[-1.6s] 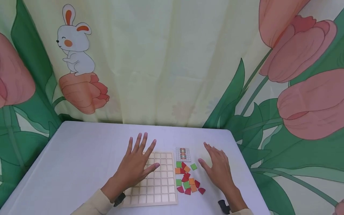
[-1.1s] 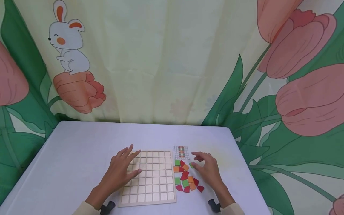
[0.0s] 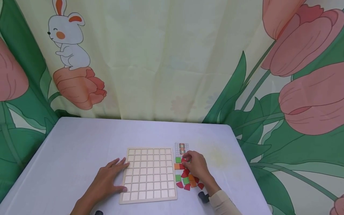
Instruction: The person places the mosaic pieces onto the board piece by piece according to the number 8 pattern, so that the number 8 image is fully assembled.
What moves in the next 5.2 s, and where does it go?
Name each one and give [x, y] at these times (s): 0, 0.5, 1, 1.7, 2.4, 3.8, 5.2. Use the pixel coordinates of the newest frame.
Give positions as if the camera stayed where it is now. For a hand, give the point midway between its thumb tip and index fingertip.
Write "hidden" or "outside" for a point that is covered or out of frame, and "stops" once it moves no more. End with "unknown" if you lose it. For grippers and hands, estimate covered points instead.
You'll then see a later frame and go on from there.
red quarter-circle tile: [183, 161] [183, 161] [182, 161] [171, 159] [155, 158] [145, 158] [145, 157]
right hand: [184, 161] [184, 163] [183, 163] [172, 158] [156, 159] [148, 156] [189, 166]

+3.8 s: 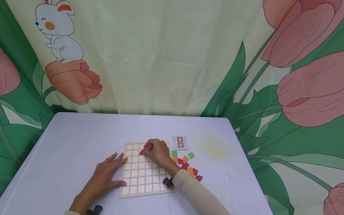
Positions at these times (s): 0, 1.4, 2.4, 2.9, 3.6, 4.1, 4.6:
orange square tile: [185, 159] [186, 159] [180, 155] [169, 152] [153, 151] [150, 151] [148, 151]
right hand: [146, 151] [187, 160] [180, 155] [172, 151] [156, 151] [151, 150] [150, 151]

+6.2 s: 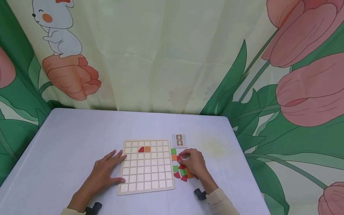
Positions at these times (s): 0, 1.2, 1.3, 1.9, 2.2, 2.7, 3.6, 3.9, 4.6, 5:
red quarter-circle tile: [179, 158] [166, 150] [163, 150] [154, 148] stops
right hand: [180, 159] [168, 151] [165, 150] [156, 148] [155, 148] [156, 149] [177, 147] [188, 147] [193, 151] [192, 152]

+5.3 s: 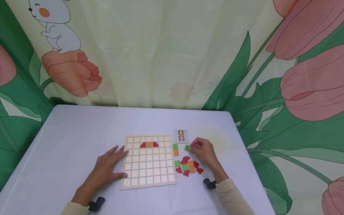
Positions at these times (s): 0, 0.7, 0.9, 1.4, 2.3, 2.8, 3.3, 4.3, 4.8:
green square tile: [188, 148] [166, 150] [161, 150] [156, 150] stops
green square tile: [175, 146] [175, 146] [175, 146] [175, 146] [175, 146] [175, 146] [175, 147] [172, 146] [154, 149]
right hand: [191, 148] [169, 150] [164, 150] [159, 150] [166, 147] [178, 149] [178, 147] [173, 145] [157, 149]

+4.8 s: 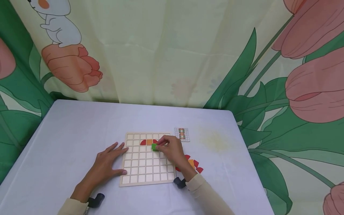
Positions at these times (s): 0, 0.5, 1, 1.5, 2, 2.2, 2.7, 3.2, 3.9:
green square tile: [154, 147] [144, 148] stops
orange square tile: [176, 151] [176, 151] [176, 151] [176, 151] [176, 151] [176, 151] [176, 151] [176, 151] [167, 149]
right hand: [157, 147] [147, 148] [146, 148] [154, 147] [173, 147] [177, 149] [179, 151] [179, 151] [169, 149]

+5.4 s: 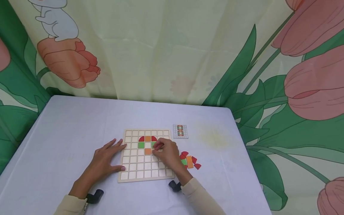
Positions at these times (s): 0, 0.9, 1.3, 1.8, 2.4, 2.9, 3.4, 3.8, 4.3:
red quarter-circle tile: [185, 153] [185, 153] [185, 154] [183, 151] [174, 147] [169, 145] [157, 145] [146, 147] [141, 152]
right hand: [154, 150] [188, 153] [187, 155] [185, 152] [175, 148] [172, 146] [159, 145] [147, 149] [143, 152]

